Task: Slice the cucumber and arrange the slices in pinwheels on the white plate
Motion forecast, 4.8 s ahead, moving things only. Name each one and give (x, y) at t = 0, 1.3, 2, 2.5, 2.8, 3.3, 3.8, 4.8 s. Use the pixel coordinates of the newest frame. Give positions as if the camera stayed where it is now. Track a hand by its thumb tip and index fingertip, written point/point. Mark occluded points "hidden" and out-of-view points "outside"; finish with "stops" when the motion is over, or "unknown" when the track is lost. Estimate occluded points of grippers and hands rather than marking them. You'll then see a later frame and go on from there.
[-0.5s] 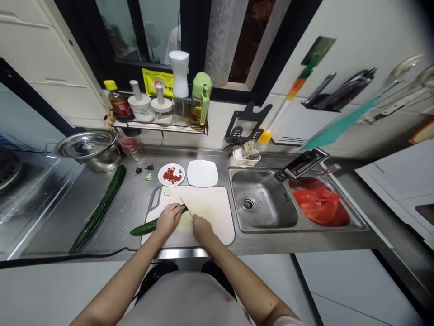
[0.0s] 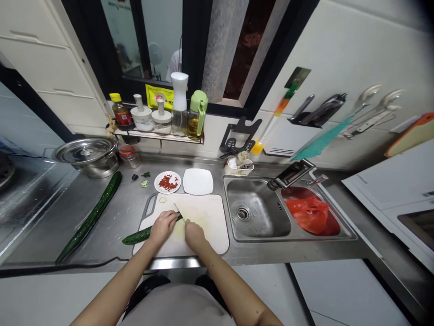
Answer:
kitchen knife with black handle: (181, 216) (183, 215) (193, 216) (192, 222) (193, 225) (198, 224) (199, 221) (207, 209)
thin cucumber slice: hidden hidden (184, 207) (182, 212) (182, 216) (167, 204) (166, 199) (165, 199)
left hand: (176, 218)/(181, 215) (176, 218)/(181, 216) (175, 208)/(173, 201) (180, 212)/(177, 209) (181, 216)/(181, 213) (167, 204)/(166, 203) (162, 198)/(163, 195) (155, 203)/(155, 201)
right hand: (191, 231)/(187, 226) (192, 228)/(189, 225) (204, 224)/(199, 215) (204, 225)/(200, 217) (204, 229)/(199, 221) (213, 232)/(207, 222) (213, 230)/(208, 222) (210, 220)/(207, 221)

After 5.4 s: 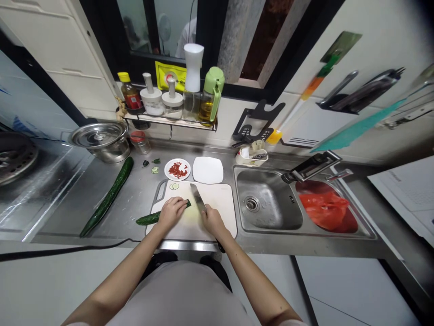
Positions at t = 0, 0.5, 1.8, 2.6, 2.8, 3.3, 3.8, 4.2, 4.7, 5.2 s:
kitchen knife with black handle: (199, 200) (192, 203) (194, 208) (194, 209) (194, 209) (192, 206) (193, 210) (192, 206) stops
right hand: (204, 211)/(203, 209) (201, 216)/(199, 212) (203, 223)/(199, 217) (202, 225)/(198, 219) (201, 225)/(198, 219) (197, 222)/(195, 216) (202, 225)/(198, 220) (199, 220)/(196, 216) stops

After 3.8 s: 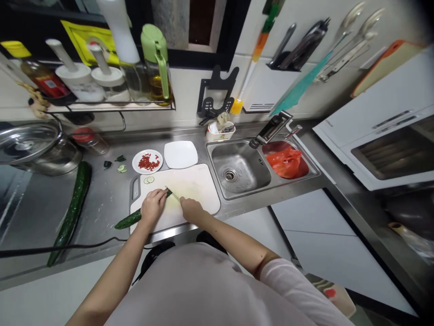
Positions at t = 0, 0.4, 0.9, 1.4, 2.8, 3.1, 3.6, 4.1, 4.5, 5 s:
kitchen knife with black handle: (175, 196) (173, 193) (173, 193) (173, 192) (186, 191) (186, 195) (187, 196) (191, 192) stops
thin cucumber slice: hidden hidden hidden hidden (175, 184) (173, 190) (175, 190) (152, 179) (155, 178) (155, 178)
left hand: (166, 194)/(168, 191) (166, 194)/(168, 190) (166, 194)/(168, 190) (166, 194)/(169, 190) (168, 187)/(166, 181) (174, 192)/(173, 185) (173, 189)/(175, 188) (152, 180)/(151, 181) (151, 178)/(152, 177) (149, 177)/(151, 176)
right hand: (186, 207)/(182, 203) (183, 204)/(179, 201) (182, 203)/(178, 200) (182, 203)/(178, 200) (197, 195)/(191, 188) (196, 198)/(191, 193) (200, 201)/(193, 193) (205, 199)/(199, 193) (205, 199)/(199, 193) (202, 198)/(197, 193)

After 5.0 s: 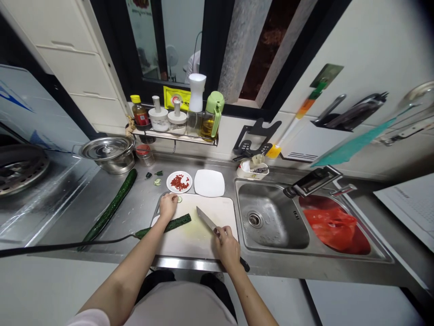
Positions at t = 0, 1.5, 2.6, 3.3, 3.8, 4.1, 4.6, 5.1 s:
kitchen knife with black handle: (209, 223) (191, 213) (193, 222) stops
left hand: (175, 197)/(176, 197) (186, 219)/(189, 216) stops
right hand: (219, 236)/(216, 229) (199, 229)/(197, 227) (203, 241)/(198, 236) (203, 243)/(198, 237) (200, 238)/(196, 233) stops

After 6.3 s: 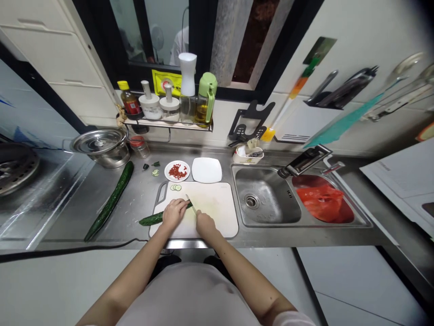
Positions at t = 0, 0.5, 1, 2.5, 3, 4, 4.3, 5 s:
kitchen knife with black handle: (193, 206) (196, 211) (199, 215) (205, 211) (209, 209) (209, 209) (208, 209) (210, 204)
thin cucumber slice: hidden hidden hidden (192, 198) (178, 187) (182, 186) stops
left hand: (187, 205)/(190, 202) (187, 205)/(190, 202) (187, 205)/(190, 202) (189, 198)/(188, 196) (178, 188)/(177, 186) (180, 187)/(177, 186) (180, 186)/(177, 186) (172, 184)/(172, 182)
right hand: (201, 221)/(198, 217) (204, 226)/(200, 222) (208, 227)/(205, 224) (220, 218)/(215, 210) (223, 221)/(218, 212) (222, 221)/(217, 212) (222, 221)/(216, 214) (222, 215)/(217, 210)

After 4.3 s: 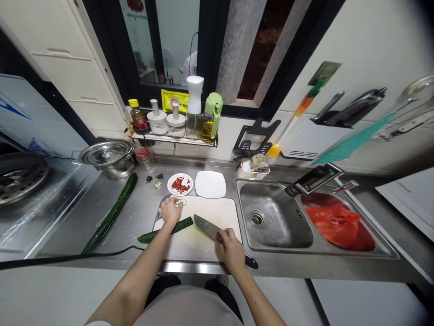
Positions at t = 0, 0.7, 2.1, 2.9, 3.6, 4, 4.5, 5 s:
kitchen knife with black handle: (210, 228) (212, 222) (194, 219) (195, 225) (196, 228) (194, 223) (194, 226) (195, 227)
left hand: (181, 201)/(178, 201) (173, 199)/(173, 196) (188, 223)/(191, 220) stops
right hand: (224, 243)/(218, 234) (224, 237)/(219, 230) (202, 235)/(201, 233) (205, 244)/(201, 239) (206, 247)/(201, 240) (202, 242)/(198, 235) stops

